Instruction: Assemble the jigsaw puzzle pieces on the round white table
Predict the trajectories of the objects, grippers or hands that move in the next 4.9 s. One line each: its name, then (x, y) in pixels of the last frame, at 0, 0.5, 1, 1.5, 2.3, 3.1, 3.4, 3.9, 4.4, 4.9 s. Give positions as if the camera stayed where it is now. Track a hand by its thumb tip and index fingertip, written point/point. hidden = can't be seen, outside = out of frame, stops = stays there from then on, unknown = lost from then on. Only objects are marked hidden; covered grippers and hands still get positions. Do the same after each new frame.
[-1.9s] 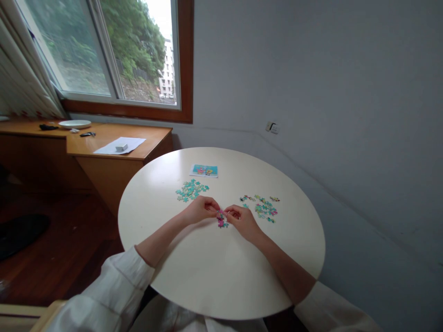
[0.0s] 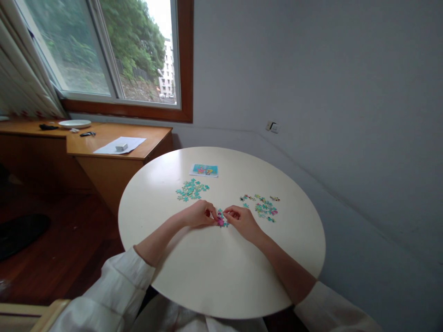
left hand: (219, 225)/(218, 223) (218, 224)/(217, 223) (217, 224)/(217, 223) (216, 224)/(218, 224) (214, 224)/(216, 225) (210, 219)/(216, 226) (209, 218)/(218, 225) (208, 213)/(215, 219) (208, 213)/(216, 218) (205, 211)/(217, 214)

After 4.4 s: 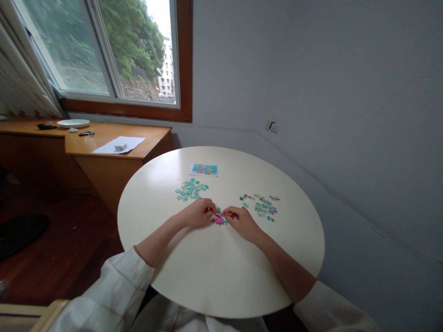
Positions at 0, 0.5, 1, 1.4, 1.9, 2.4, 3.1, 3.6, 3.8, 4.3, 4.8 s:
right hand: (226, 216)/(221, 217) (228, 214)/(222, 214) (228, 214)/(222, 215) (228, 214)/(222, 215) (228, 214)/(222, 215) (228, 214)/(222, 214) (229, 213)/(224, 214) (230, 213)/(225, 214) (235, 209)/(230, 208) (254, 202)/(250, 194) (250, 203)/(247, 197)

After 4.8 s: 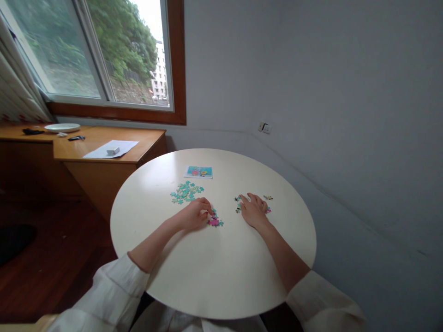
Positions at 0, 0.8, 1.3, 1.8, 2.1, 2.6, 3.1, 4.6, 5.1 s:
pink and teal puzzle piece: hidden hidden hidden hidden hidden (249, 206) (248, 207) (236, 206) (234, 208)
right hand: (243, 203)/(240, 197) (240, 203)/(244, 194) (237, 203)/(238, 194) (245, 198)/(241, 194) (243, 204)/(243, 201) (244, 205)/(246, 205) (244, 205)/(245, 206) (232, 203)/(234, 203) (232, 204)/(230, 201)

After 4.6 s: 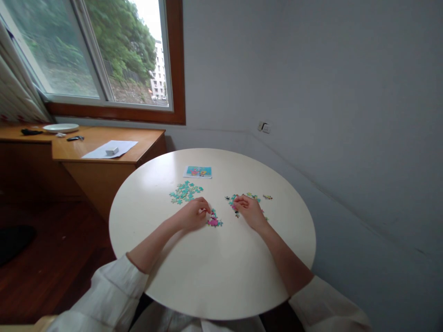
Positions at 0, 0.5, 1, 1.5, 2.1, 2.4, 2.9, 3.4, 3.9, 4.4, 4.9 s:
pink and teal puzzle piece: (236, 206) (234, 208) (232, 209) (232, 209) (227, 213) (223, 215) (218, 214) stops
left hand: (201, 213)/(211, 216) (202, 213)/(212, 216) (203, 213)/(211, 216) (203, 212)/(211, 215) (206, 210)/(213, 212) (212, 210)/(214, 211) (214, 213)/(216, 214) stops
right hand: (232, 203)/(234, 203) (231, 203)/(230, 200) (230, 204)/(230, 203) (229, 205)/(229, 203) (224, 210)/(224, 207) (222, 211)/(222, 208) (218, 214)/(221, 212) (216, 215)/(220, 213) (216, 214)/(220, 213) (217, 214)/(219, 212) (217, 216)/(216, 211)

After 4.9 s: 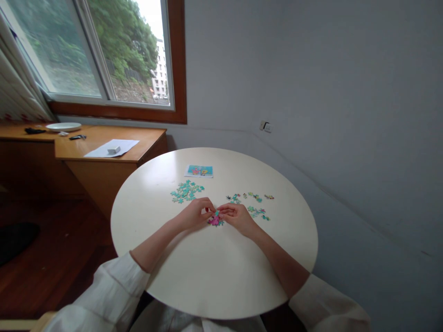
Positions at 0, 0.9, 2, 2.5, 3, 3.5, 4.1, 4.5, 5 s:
right hand: (218, 216)/(217, 210) (218, 216)/(217, 212) (219, 212)/(219, 208) (220, 212)/(220, 207) (221, 212)/(220, 208) (221, 212)/(220, 208) (223, 212)/(218, 212) (221, 216)/(214, 216) (219, 219)/(211, 218)

